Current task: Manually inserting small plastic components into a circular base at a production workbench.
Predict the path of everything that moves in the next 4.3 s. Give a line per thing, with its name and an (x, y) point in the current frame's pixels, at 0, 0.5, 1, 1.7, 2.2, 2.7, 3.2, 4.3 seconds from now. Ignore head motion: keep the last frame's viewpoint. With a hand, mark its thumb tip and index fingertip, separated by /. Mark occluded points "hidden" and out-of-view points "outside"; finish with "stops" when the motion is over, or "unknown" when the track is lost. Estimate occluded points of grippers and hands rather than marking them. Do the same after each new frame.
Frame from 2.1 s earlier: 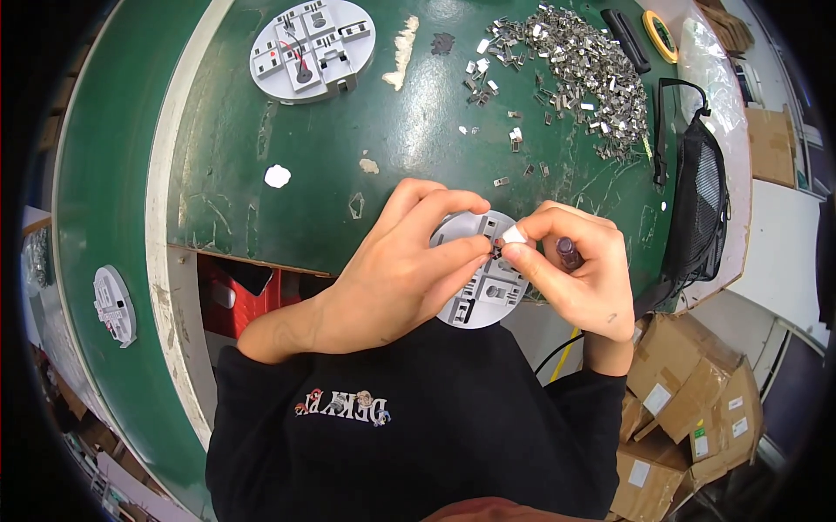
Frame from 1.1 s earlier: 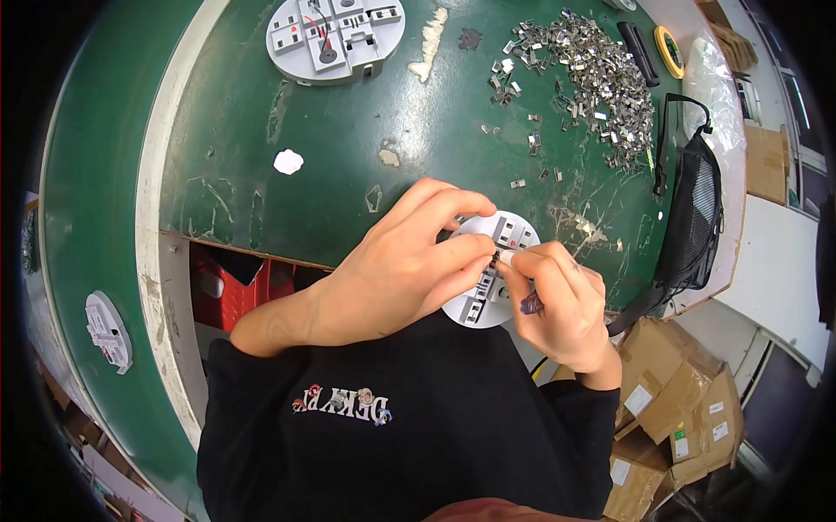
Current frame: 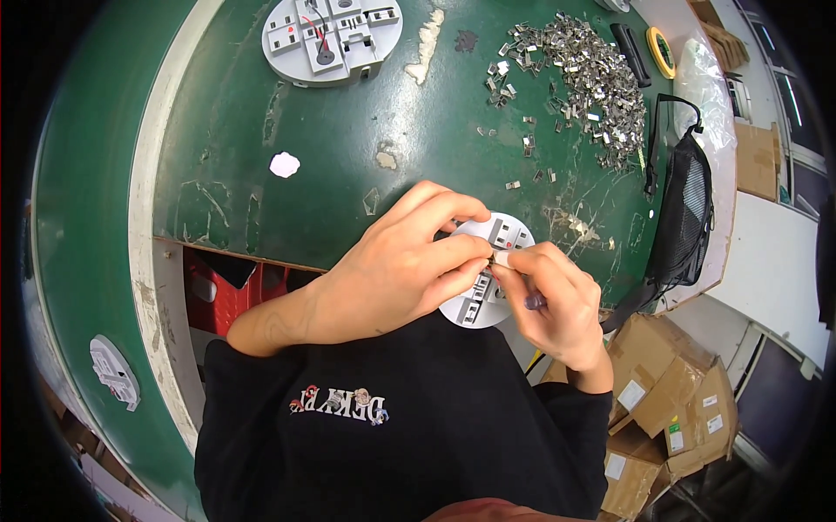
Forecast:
round grey plastic socket base: (482, 270) (485, 273) (479, 270) (466, 258) (489, 233) (486, 237) stops
small purple-handled screwdriver: (536, 301) (603, 290) (631, 300) (547, 203) (583, 260) (565, 271) (556, 278) (492, 265)
small metal clip: hidden (517, 188) (517, 188) (508, 186) (533, 231) (505, 239) (502, 242) (477, 228)
left hand: (465, 264)/(480, 255) (467, 303)/(496, 235) (460, 327)/(494, 218) (451, 316)/(473, 207) (475, 257)/(496, 199) (472, 239)/(476, 232) (470, 239)/(478, 233) (454, 239)/(462, 229)
right hand: (503, 273)/(503, 268) (532, 272)/(548, 290) (604, 272)/(571, 312) (525, 199)/(524, 181) (530, 241)/(532, 230) (511, 251)/(521, 244) (504, 253)/(512, 246) (496, 251)/(488, 233)

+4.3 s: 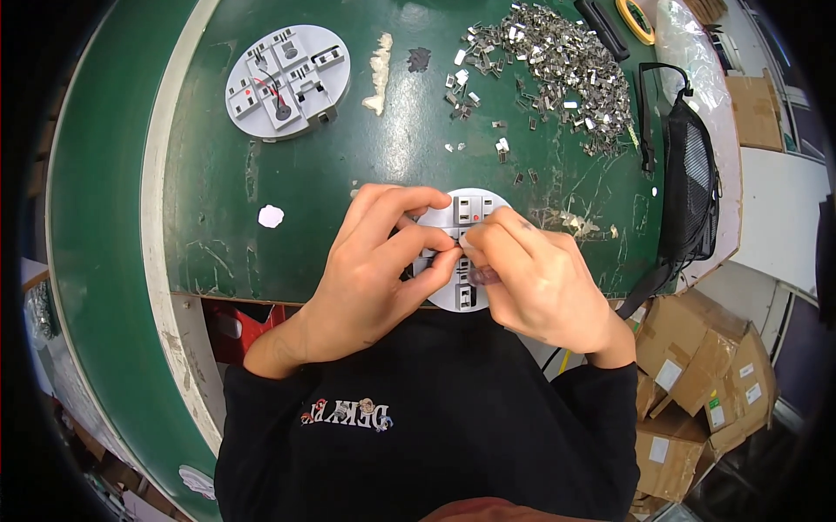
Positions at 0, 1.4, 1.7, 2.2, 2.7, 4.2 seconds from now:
round grey plastic socket base: (464, 249) (478, 242) (482, 245) (429, 214) (137, 180) (137, 180)
round grey plastic socket base: (289, 81) (289, 81) (289, 81) (289, 81) (289, 81) (335, 23)
small purple-handled screwdriver: (483, 275) (614, 290) (577, 314) (671, 275) hidden hidden
left hand: (443, 256)/(447, 246) (461, 307)/(474, 196) (460, 310)/(475, 196) (410, 296)/(392, 168) (252, 126)/(180, 102) (371, 38)/outside
right hand: (488, 261)/(473, 245) (610, 248)/(557, 307) (564, 259)/(516, 306) (654, 235)/(627, 243) (593, 218)/(587, 207) (511, 156)/(516, 189)

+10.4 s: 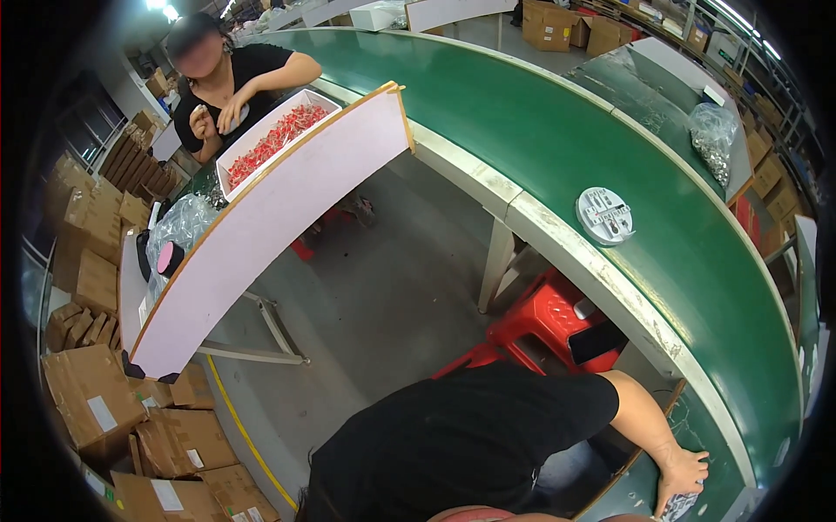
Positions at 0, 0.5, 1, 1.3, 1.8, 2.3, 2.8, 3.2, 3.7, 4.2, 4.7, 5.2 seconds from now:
round grey plastic socket base: (679, 501) (681, 498) (680, 500) (672, 491) (672, 484) (669, 490) (631, 520) outside outside outside stops
left hand: (662, 515)/(697, 493) (656, 519)/(695, 488) (650, 515)/(692, 488) (642, 505)/(687, 483) (642, 492)/(691, 475) (644, 498)/(696, 475) (618, 496)/outside (574, 500)/outside (555, 521)/outside outside outside outside

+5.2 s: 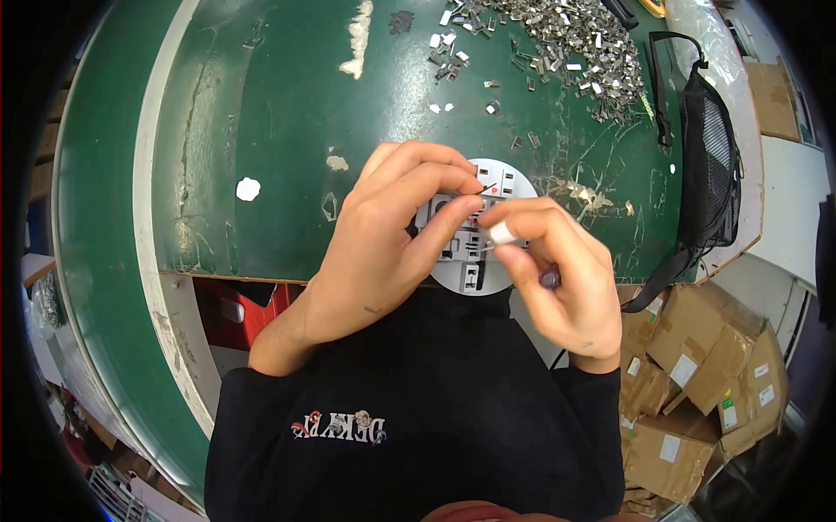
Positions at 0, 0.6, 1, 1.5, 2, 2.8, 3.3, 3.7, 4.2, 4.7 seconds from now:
round grey plastic socket base: (478, 227) (487, 226) (488, 228) (493, 230) (495, 233) (493, 226) (496, 213) (496, 219) (497, 205) (476, 172)
small purple-handled screwdriver: (549, 277) (585, 217) (577, 211) (548, 250) (519, 258) (523, 242) (579, 239) (636, 236) (715, 232) hidden
small metal clip: (487, 245) (522, 206) (511, 205) (496, 212) hidden hidden hidden hidden hidden hidden
left hand: (468, 209)/(475, 191) (471, 216)/(478, 203) (468, 216)/(480, 205) (455, 227)/(469, 214) (453, 226)/(468, 213) (456, 224)/(466, 205) (472, 290)/(484, 178) (469, 292)/(487, 180) (466, 275)/(489, 165) (466, 261)/(474, 162)
right hand: (503, 245)/(498, 230) (526, 209)/(523, 194) (524, 207)/(522, 195) (512, 227)/(510, 219) (504, 229)/(496, 225) (503, 220)/(502, 217) (662, 186)/(620, 250) (612, 133)/(594, 228) (678, 156)/(653, 208) (514, 143)/(511, 130)

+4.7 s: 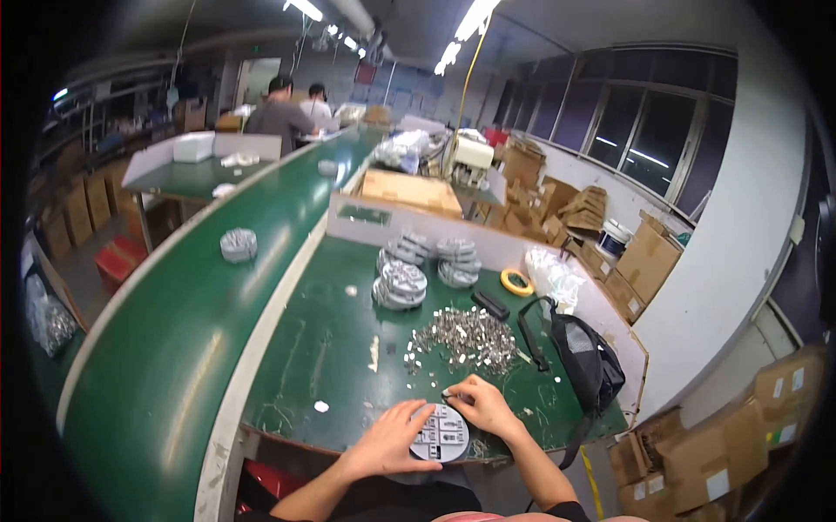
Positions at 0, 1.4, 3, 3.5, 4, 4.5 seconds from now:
small purple-handled screwdriver: hidden (481, 422) hidden hidden hidden (470, 385)
left hand: (436, 464)/(430, 408) (435, 426)/(439, 417) unknown
right hand: (451, 401)/(448, 396) (451, 422)/(450, 412) (454, 373)/(454, 368) (455, 376)/(454, 370) (460, 380)/(459, 378) (460, 382)/(457, 376)

